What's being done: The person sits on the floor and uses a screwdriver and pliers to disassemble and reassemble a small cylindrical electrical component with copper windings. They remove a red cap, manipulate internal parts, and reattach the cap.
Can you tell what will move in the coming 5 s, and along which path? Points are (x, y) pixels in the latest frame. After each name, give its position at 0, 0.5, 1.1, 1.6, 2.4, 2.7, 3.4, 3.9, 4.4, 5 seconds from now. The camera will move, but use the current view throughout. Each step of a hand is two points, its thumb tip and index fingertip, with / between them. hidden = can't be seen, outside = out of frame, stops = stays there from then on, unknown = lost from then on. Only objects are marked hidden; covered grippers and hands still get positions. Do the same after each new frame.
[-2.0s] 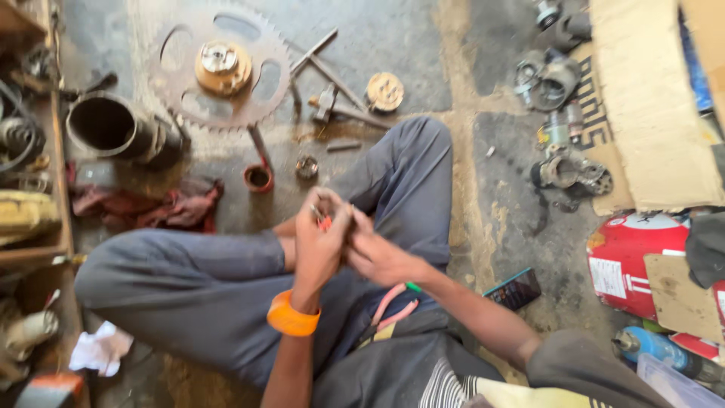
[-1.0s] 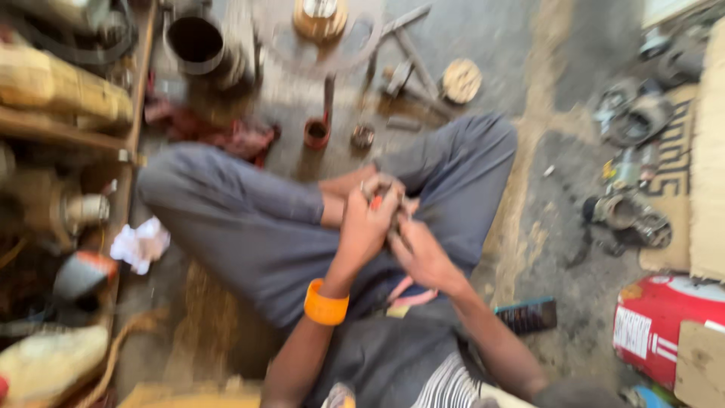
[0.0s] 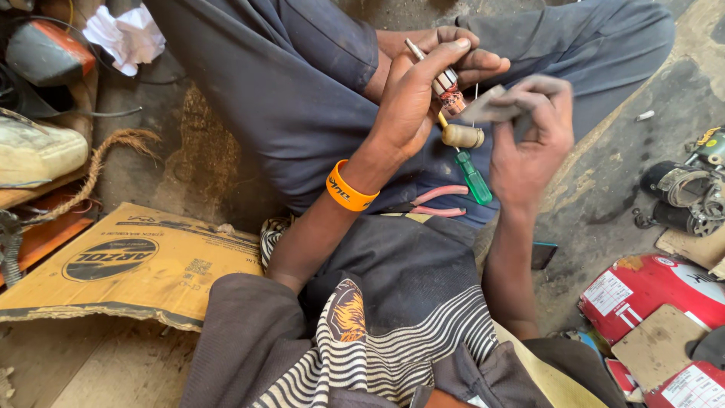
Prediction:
small motor armature with copper windings: (444, 83) (445, 87) (457, 111) (455, 109) (465, 151) (462, 134) (467, 130) (480, 145) (486, 152) (472, 142)
small piece of sandpaper: (489, 109) (463, 125) (463, 155) (465, 172) (468, 201) (456, 178) hidden hidden hidden (443, 182)
left hand: (458, 43)/(467, 43) (460, 52)/(467, 43) (488, 86)/(502, 95) (492, 95)/(512, 92) (490, 159)/(510, 169) (493, 130)/(513, 130) (500, 126)/(519, 125) (521, 150)/(542, 143) (527, 163)/(546, 162) (506, 146)/(527, 153)
right hand: (495, 114)/(497, 108) (480, 122)/(474, 112) (474, 136)/(456, 152) (455, 151)/(450, 139) (474, 193)/(450, 202) (454, 156)/(452, 166) (452, 162)/(455, 167) (459, 174)/(463, 181) (463, 188)/(461, 177) (452, 182)/(446, 164)

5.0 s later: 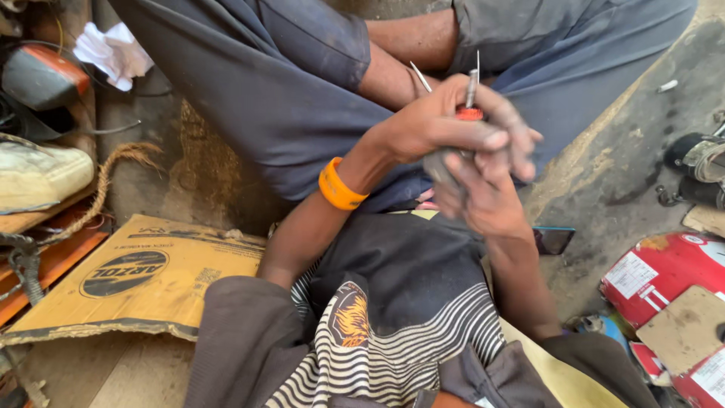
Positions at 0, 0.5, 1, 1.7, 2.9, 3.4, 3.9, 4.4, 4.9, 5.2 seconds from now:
small motor armature with copper windings: (469, 127) (455, 119) (461, 145) (489, 108) (456, 101) (467, 93) (466, 108) (453, 93) (456, 73) (468, 128)
small piece of sandpaper: (442, 170) (451, 161) (459, 187) hidden hidden hidden (486, 193) (502, 170) (517, 155) (516, 136)
left hand: (502, 132)/(526, 138) (496, 134)/(519, 141) (483, 161)/(502, 173) (527, 141)/(546, 146) (487, 112)/(501, 120) (498, 101)/(515, 101) (500, 91)/(530, 87) (484, 63)/(512, 63) (459, 68)/(485, 36) (481, 122)/(506, 91)
right hand: (452, 169)/(445, 151) (453, 156)/(438, 156) (456, 171)/(441, 139) (455, 141)/(458, 115) (450, 140)/(443, 123) (449, 144)/(441, 140) (454, 196)/(459, 190) (538, 169)/(511, 110) (515, 194)/(527, 107) (501, 167)/(533, 108)

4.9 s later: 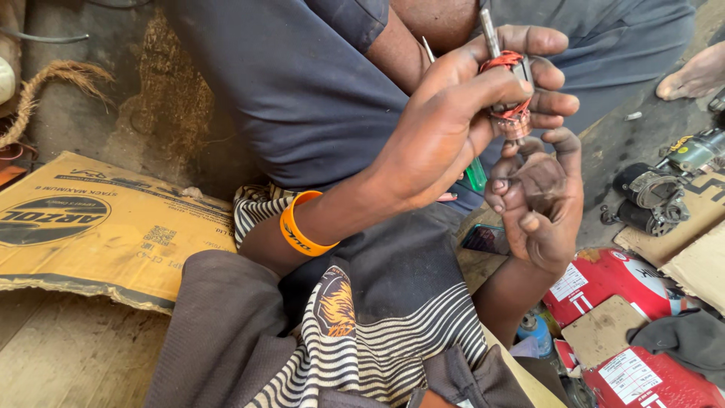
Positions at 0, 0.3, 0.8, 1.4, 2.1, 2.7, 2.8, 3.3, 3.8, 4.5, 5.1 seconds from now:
small motor armature with copper windings: (507, 86) (531, 150) (489, 53) (470, 35) (501, 70) (494, 155) (484, 139) (494, 127) (490, 109) (496, 101) (484, 116)
small piece of sandpaper: (536, 181) (538, 162) (541, 132) (474, 78) (500, 120) (461, 205) (462, 201) (467, 181) (473, 159) hidden hidden
left hand: (516, 81)/(546, 54) (553, 148)/(578, 120) (518, 10)/(533, 29) (494, 4)/(487, 9) (533, 60)/(530, 59) (546, 171)/(551, 186) (552, 152)/(565, 162) (546, 142)/(563, 147) (537, 117)/(554, 129) (531, 114)/(535, 123) (524, 139)/(534, 145)
right hand: (532, 222)/(551, 136) (513, 190)/(550, 137) (539, 122)/(551, 107) (496, 80)/(493, 70) (505, 102)/(482, 128) (470, 184)/(455, 175) (464, 173)/(460, 168) (460, 164)/(461, 148) (476, 162)/(455, 157) (473, 138)/(462, 145) (461, 152)/(476, 116)

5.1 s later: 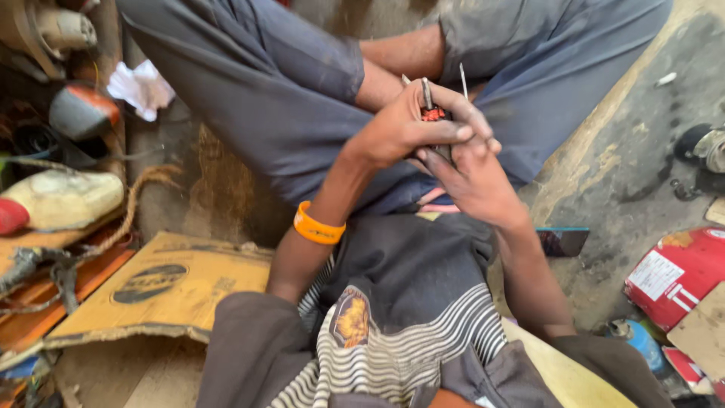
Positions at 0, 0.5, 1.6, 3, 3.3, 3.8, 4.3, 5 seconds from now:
small motor armature with copper windings: (434, 124) (413, 99) (401, 80) (437, 126) (458, 116) (461, 131) (448, 113) (440, 110)
small piece of sandpaper: hidden (475, 162) (428, 108) hidden hidden hidden (474, 146) (472, 145)
left hand: (468, 133)/(481, 134) (427, 64)/(445, 55) (409, 49)/(421, 38) (457, 124)/(474, 132) (492, 106)/(511, 106) (509, 132)/(525, 140) (469, 76)/(488, 72) (459, 78)/(476, 71)
right hand: (431, 159)/(433, 126) (472, 170)/(469, 159) (427, 106)/(423, 90) (441, 149)/(438, 126) (459, 154)/(454, 142) (458, 170)/(452, 171) (490, 154)/(472, 141) (475, 134)/(481, 109)

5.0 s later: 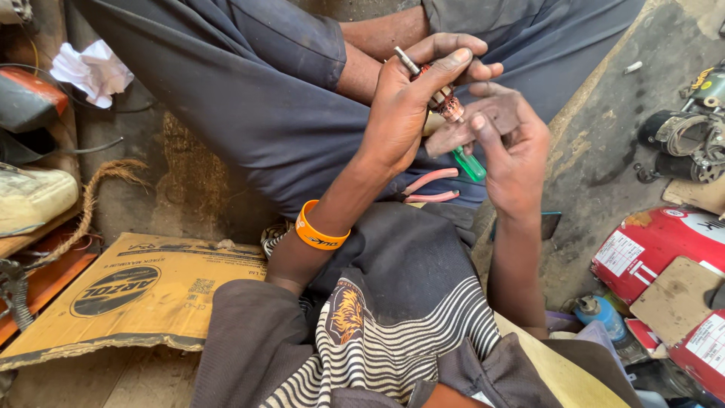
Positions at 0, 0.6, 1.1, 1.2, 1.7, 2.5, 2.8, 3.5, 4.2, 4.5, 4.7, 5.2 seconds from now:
small motor armature with copper windings: (436, 91) (434, 105) (440, 102) (442, 102) (447, 108) (448, 99) (433, 89) (447, 69) (462, 89) (463, 68) (483, 73) (472, 76)
small piece of sandpaper: (467, 128) (454, 143) (440, 161) (456, 157) (435, 181) (447, 146) (436, 128) hidden hidden hidden (450, 136) (446, 137)
left hand: (458, 56)/(475, 48) (468, 67)/(483, 62) (480, 71)/(496, 66) (483, 74)/(500, 72) (484, 85)/(501, 82) (479, 74)/(498, 71) (465, 68)/(483, 65) (480, 57)/(491, 62) (505, 104)/(509, 116) (516, 59)/(535, 58) (514, 80)/(530, 80) (522, 68)/(540, 66)
right hand: (471, 117)/(477, 89) (491, 125)/(462, 124) (469, 121)/(443, 139) (469, 125)/(446, 151) (450, 148)/(439, 146) (465, 119)/(451, 118) (460, 104)/(446, 121) (439, 121)/(438, 125) (440, 142)/(432, 133) (455, 107)/(456, 95) (455, 108)/(462, 87) (451, 105)/(457, 99)

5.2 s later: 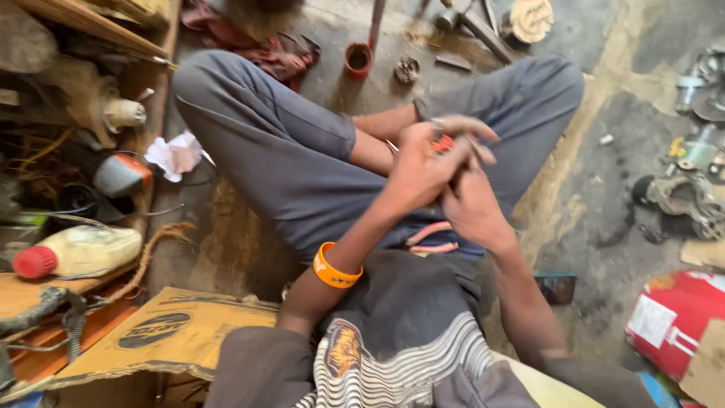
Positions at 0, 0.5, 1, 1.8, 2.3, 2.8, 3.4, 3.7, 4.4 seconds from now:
small motor armature with copper windings: (443, 147) (441, 143) (443, 146) (422, 132) (410, 126) (413, 127) (431, 143) (430, 145) (443, 144)
small piece of sandpaper: (435, 198) (432, 199) (428, 200) (483, 151) (453, 147) (442, 154) (443, 180) hidden hidden
left hand: (468, 134)/(483, 133) (462, 125)/(476, 119) (470, 145)/(488, 146) (430, 105)/(448, 96) (416, 100)/(431, 93) (425, 98)/(439, 92) (453, 120)/(468, 116) (449, 125)/(462, 126) (474, 132)/(487, 136)
right hand: (436, 174)/(441, 169) (437, 183)/(441, 167) (435, 175)/(435, 158) (486, 153)/(493, 149) (455, 137)/(467, 131) (447, 149)/(455, 139) (450, 163)/(440, 183) (435, 178)/(435, 189) (440, 172)/(443, 183)

